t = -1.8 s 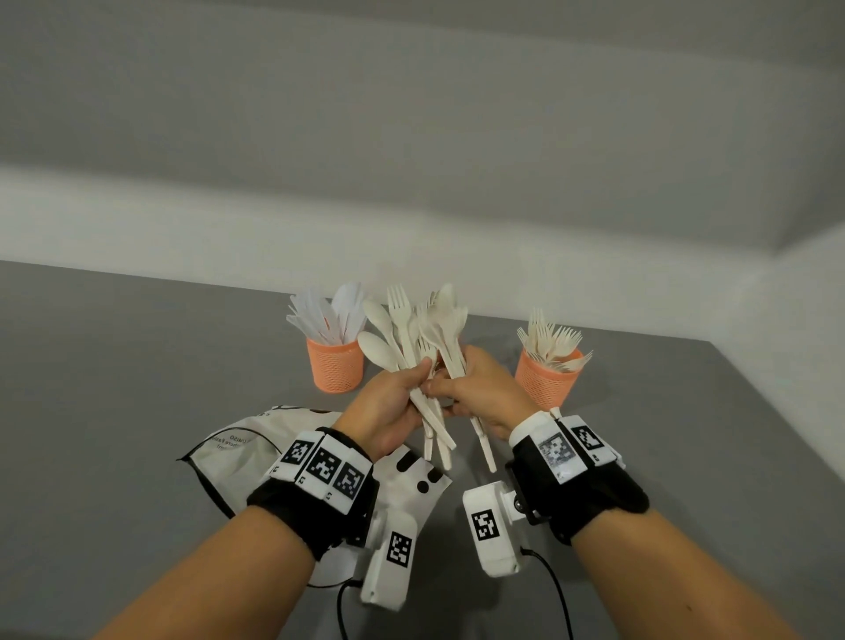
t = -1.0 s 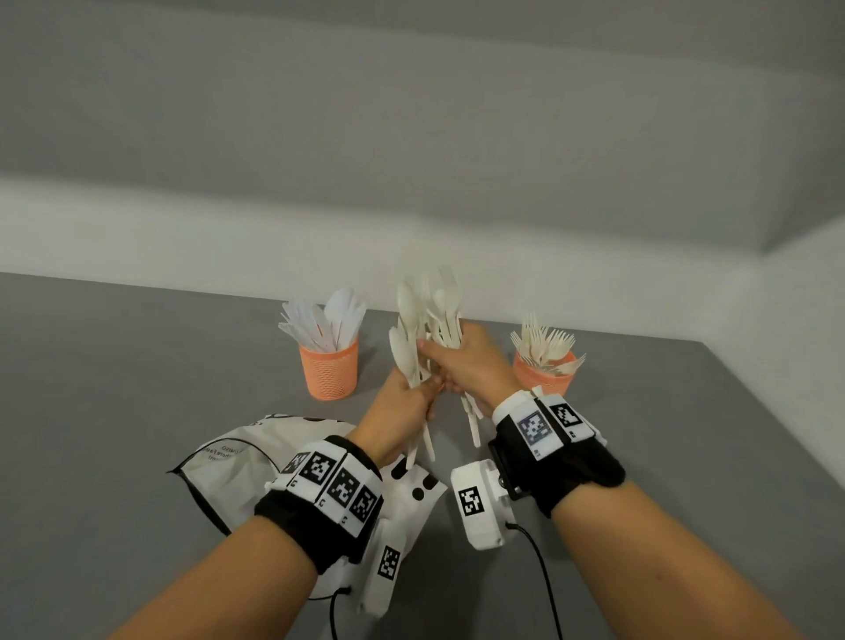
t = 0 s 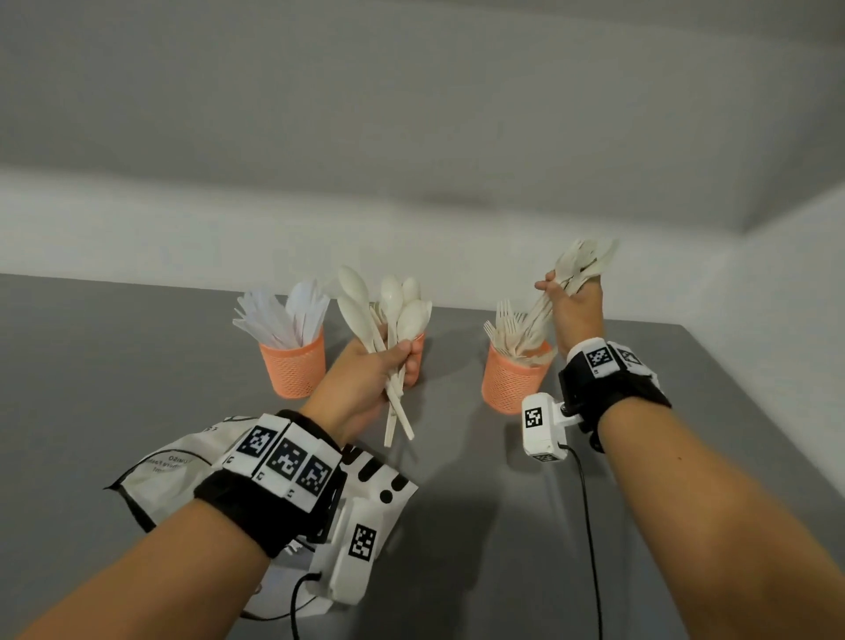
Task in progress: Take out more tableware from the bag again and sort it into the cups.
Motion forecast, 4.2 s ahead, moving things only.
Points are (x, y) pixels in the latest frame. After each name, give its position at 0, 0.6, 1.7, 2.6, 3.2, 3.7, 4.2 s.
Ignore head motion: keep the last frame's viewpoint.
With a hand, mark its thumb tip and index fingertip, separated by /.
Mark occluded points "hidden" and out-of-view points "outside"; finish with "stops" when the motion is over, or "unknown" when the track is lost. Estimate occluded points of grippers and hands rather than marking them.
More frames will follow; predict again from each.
bunch of cream plastic spoons: (388, 346) (383, 342) (383, 319) hidden hidden hidden hidden
bunch of cream plastic forks: (568, 284) (512, 335) hidden hidden hidden hidden hidden
left hand: (411, 343)/(424, 339) (405, 343)/(416, 334) (375, 348)/(370, 337) unknown
right hand: (546, 285)/(557, 264) (506, 297)/(512, 290) (370, 316)/(370, 307) unknown

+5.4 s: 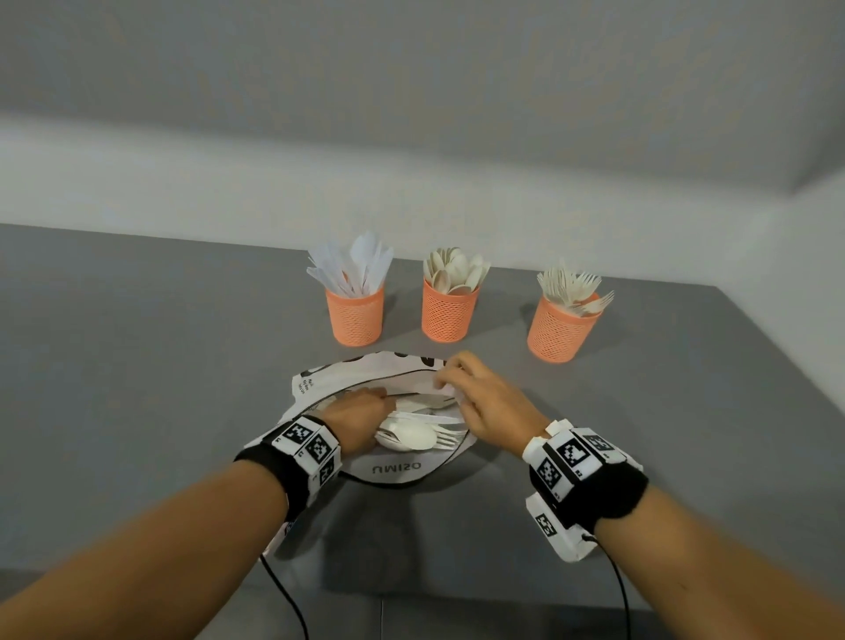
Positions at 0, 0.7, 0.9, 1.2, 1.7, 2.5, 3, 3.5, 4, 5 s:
white zip bag with black lettering: (380, 409) (366, 402) (364, 403) (383, 395) (370, 400) (360, 436) (323, 409) stops
bunch of cream plastic forks and spoons: (403, 433) (382, 430) (394, 437) (376, 390) (367, 404) (325, 351) (324, 338) (328, 322) (342, 324) (357, 328)
left hand: (384, 435)/(391, 415) (374, 440)/(363, 438) (379, 455)/(380, 447) (386, 411)/(391, 405) (357, 428)/(366, 411) (362, 353)/(358, 338) (346, 315)/(368, 318) (361, 306)/(365, 304) (367, 295)/(381, 290) (382, 308)/(387, 303)
right hand: (463, 400)/(429, 382) (439, 389)/(437, 390) (439, 391)/(438, 391) (472, 348)/(466, 352) (454, 370)/(432, 365) (364, 467)/(356, 448) (346, 345)/(349, 342) (342, 362)/(347, 329) (364, 323)/(367, 325) (417, 274)/(408, 261)

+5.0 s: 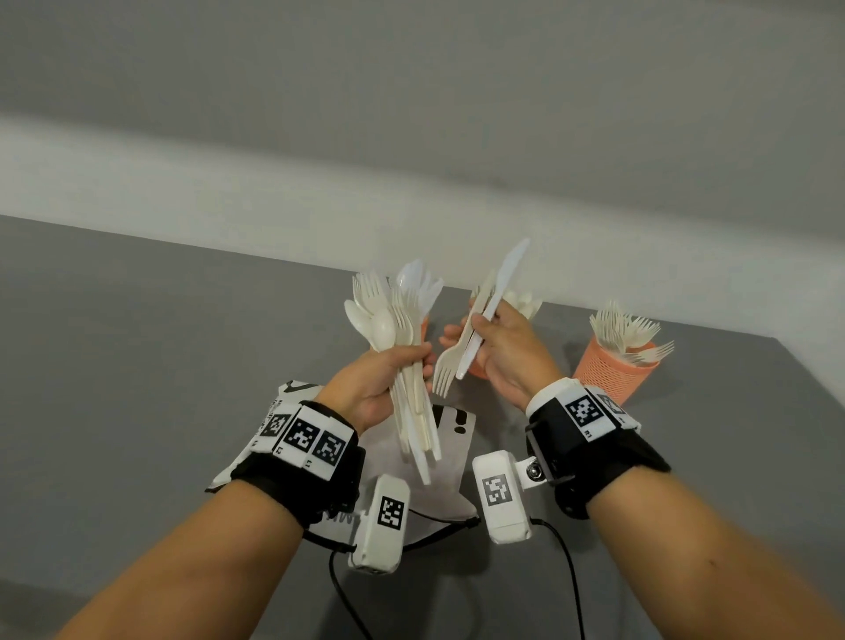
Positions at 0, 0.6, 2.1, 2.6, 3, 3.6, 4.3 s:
bunch of cream plastic forks and spoons: (403, 363) (379, 360) (347, 339) (346, 338) (323, 327) (331, 324) (345, 330)
bunch of white plastic knives: (491, 307) (509, 302) (443, 339) (424, 356) (472, 345) (434, 343) (412, 334)
left hand: (432, 345)/(435, 338) (411, 357)/(413, 347) (384, 313)/(389, 310) (377, 316)/(382, 315) (351, 305)/(345, 297) (362, 311)/(345, 294) (377, 331)/(363, 305)
right hand: (472, 313)/(462, 298) (484, 316)/(477, 319) (433, 367)/(420, 353) (426, 382)/(427, 370) (471, 381)/(469, 384) (428, 380)/(427, 381) (393, 352)/(393, 362)

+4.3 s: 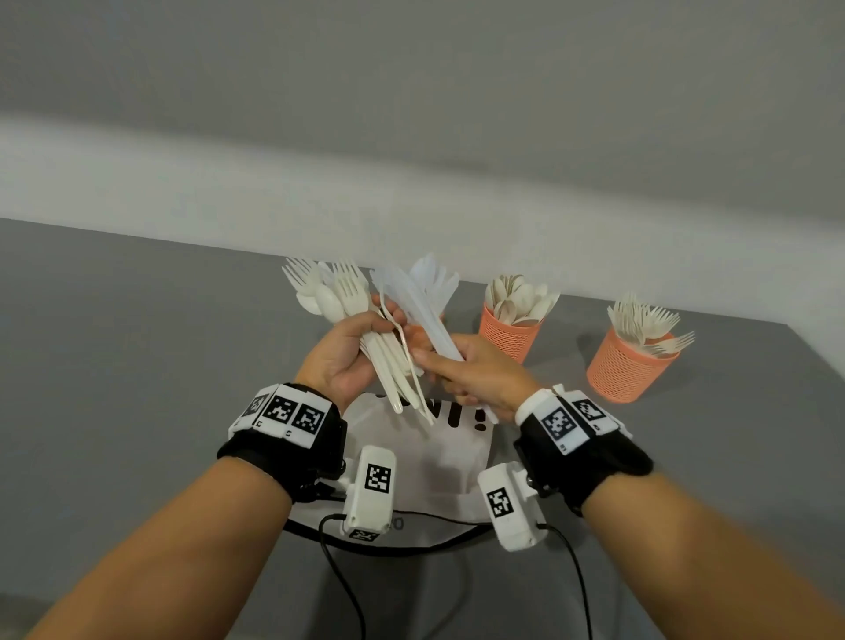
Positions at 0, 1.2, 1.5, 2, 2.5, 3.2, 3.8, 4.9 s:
bunch of cream plastic forks and spoons: (366, 330) (351, 320) (355, 324) (370, 318) (363, 312) (330, 317) (336, 313) (420, 323)
bunch of white plastic knives: (436, 333) (416, 337) (423, 337) (435, 334) (463, 334) (478, 237) (415, 276) hidden
left hand: (399, 330)/(383, 304) (376, 313)/(361, 296) (386, 317)/(376, 295) (404, 318)/(387, 295) (377, 283)/(371, 285) (340, 287)/(341, 295) (362, 293)/(362, 297) (438, 289)/(459, 298)
right hand: (417, 352)/(416, 362) (399, 348)/(386, 358) (406, 349)/(399, 364) (415, 345)/(407, 360) (448, 365)/(442, 366) (458, 255)/(465, 279) (408, 264)/(407, 262) (478, 337)/(464, 344)

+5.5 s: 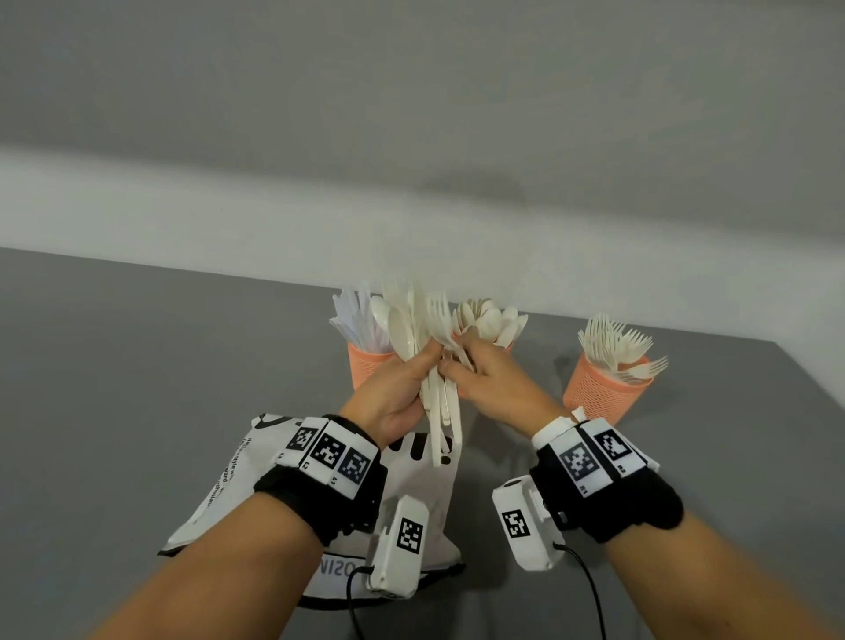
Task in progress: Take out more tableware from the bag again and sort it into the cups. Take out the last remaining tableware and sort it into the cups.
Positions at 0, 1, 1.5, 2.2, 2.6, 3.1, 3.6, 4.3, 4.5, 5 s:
white zip bag with black lettering: (376, 495) (376, 495) (376, 495) (376, 495) (376, 495) (376, 495) (376, 495) (376, 495) (376, 495) (310, 504)
bunch of cream plastic forks and spoons: (422, 359) (465, 382) (506, 335) (521, 342) (534, 351) (536, 343) hidden hidden hidden hidden
bunch of cream plastic forks: (452, 340) (536, 326) (680, 278) (630, 336) (614, 350) hidden hidden hidden hidden hidden
left hand: (443, 334)/(470, 335) (502, 391)/(506, 411) (534, 322)/(542, 316) (550, 324)/(560, 318) (562, 328)/(574, 330) (574, 323)/(566, 332) unknown
right hand: (434, 360)/(438, 363) (531, 294)/(525, 301) (644, 271)/(657, 259) (618, 308)/(608, 311) (637, 306)/(624, 322) (522, 339)/(517, 305) unknown

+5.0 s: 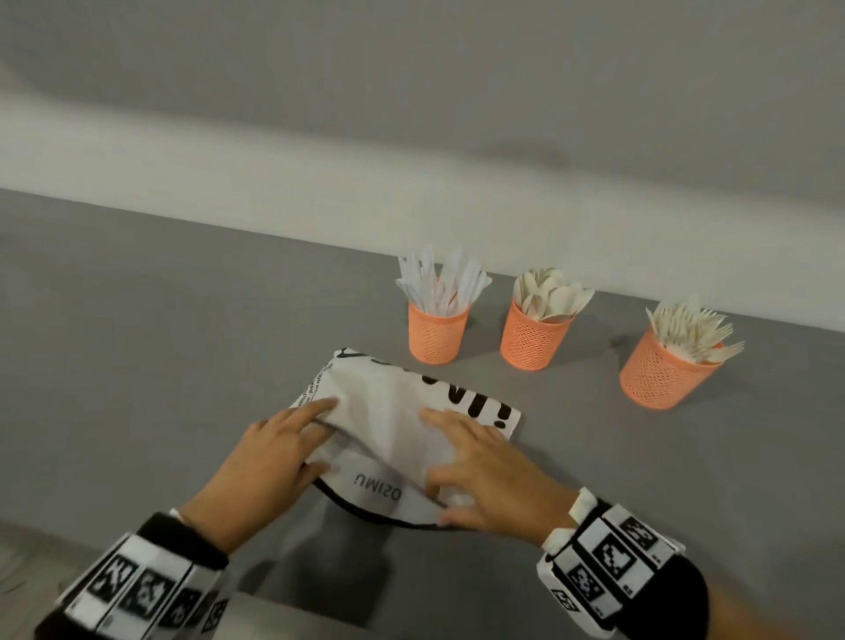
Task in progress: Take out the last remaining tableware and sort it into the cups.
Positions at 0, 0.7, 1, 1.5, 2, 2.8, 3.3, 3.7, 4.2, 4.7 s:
white zip bag with black lettering: (389, 442) (376, 417) (410, 433) (429, 401) (389, 423) stops
small bunch of mixed plastic cutlery: hidden hidden hidden (462, 416) (457, 407) (477, 374) (466, 343) (457, 314) (415, 301) (386, 306)
a few white plastic knives: hidden hidden hidden hidden hidden (495, 359) (528, 334) (517, 293) (535, 228) (529, 211)
left hand: (313, 502)/(329, 466) (396, 408)/(400, 379) (410, 426)/(417, 387) (423, 417)/(429, 412) (478, 415)/(494, 423) (495, 372)/(520, 369) (474, 352)/(484, 324) (456, 342)/(452, 305) (410, 330)/(412, 306) (378, 328)/(384, 311)
right hand: (436, 522)/(430, 496) (477, 437)/(425, 397) (511, 460)/(457, 398) (521, 407)/(491, 375) (421, 510)/(409, 480) (490, 355)/(501, 372) (524, 322)/(514, 317) (479, 284)/(497, 266) (512, 214)/(495, 231) (504, 198)/(502, 221)

